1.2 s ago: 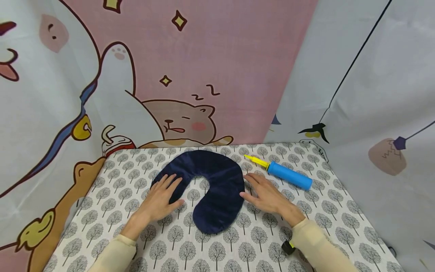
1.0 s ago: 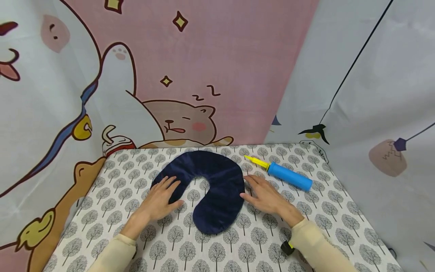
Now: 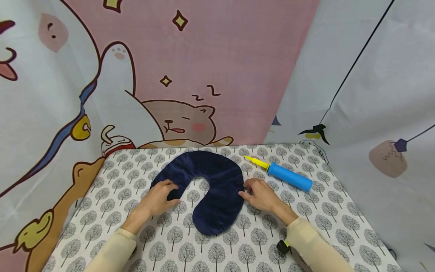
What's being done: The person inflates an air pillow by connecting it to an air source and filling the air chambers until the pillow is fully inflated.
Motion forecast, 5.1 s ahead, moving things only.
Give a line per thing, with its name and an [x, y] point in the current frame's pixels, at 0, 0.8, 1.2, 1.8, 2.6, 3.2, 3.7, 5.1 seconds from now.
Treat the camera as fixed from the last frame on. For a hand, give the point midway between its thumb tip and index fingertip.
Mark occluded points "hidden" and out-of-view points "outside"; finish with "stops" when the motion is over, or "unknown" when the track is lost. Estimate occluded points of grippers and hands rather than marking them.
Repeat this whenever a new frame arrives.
navy U-shaped inflatable neck pillow: [216, 179] [215, 179] [215, 179] [212, 182] [200, 193] [198, 195] [197, 197] [196, 198]
left hand: [183, 195] [181, 198] [178, 198] [171, 193] [160, 170] [161, 182] [182, 195] [176, 209]
right hand: [247, 192] [246, 193] [246, 194] [242, 202] [217, 225] [212, 228] [225, 207] [228, 187]

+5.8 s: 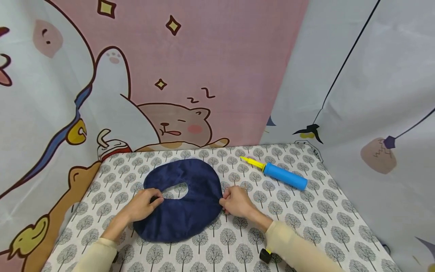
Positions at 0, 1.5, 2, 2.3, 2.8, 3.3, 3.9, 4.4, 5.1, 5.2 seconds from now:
left hand: [168, 202] [204, 222] [203, 225] [203, 224] [203, 224] [210, 225] [211, 226] [209, 230] [189, 237] [184, 237]
right hand: [226, 202] [220, 226] [217, 228] [215, 227] [217, 225] [218, 224] [218, 225] [221, 223] [229, 217] [228, 217]

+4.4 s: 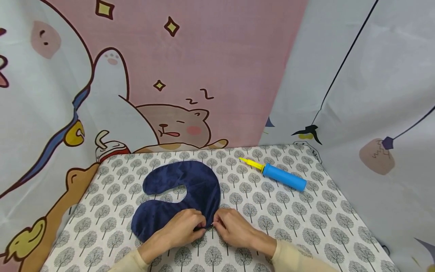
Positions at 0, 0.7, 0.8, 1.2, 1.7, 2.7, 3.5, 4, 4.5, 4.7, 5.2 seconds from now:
left hand: [208, 232] [187, 239] [183, 239] [191, 241] [179, 203] [158, 194] [149, 184] [156, 180] [204, 214] [210, 225] [212, 225]
right hand: [220, 225] [228, 218] [227, 218] [226, 217] [226, 218] [226, 219] [224, 224] stops

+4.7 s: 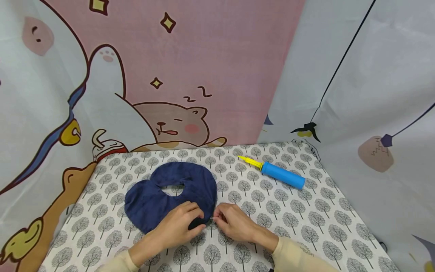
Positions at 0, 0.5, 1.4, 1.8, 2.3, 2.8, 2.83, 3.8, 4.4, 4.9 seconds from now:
left hand: [209, 224] [211, 224] [197, 230] [198, 232] [218, 215] [217, 214] [217, 214] [217, 215] [216, 220] [209, 230]
right hand: [219, 221] [219, 221] [227, 213] [229, 208] [228, 206] [227, 206] [227, 206] [230, 196] [230, 195] [232, 198]

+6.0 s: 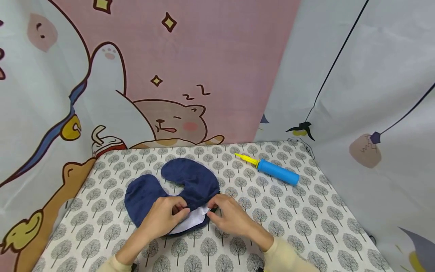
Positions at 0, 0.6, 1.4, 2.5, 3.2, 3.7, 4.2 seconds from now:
left hand: [193, 212] [185, 202] [183, 201] [192, 205] [195, 206] [196, 204] [196, 203]
right hand: [212, 212] [202, 212] [200, 209] [196, 208] [197, 206] [198, 201] [197, 199]

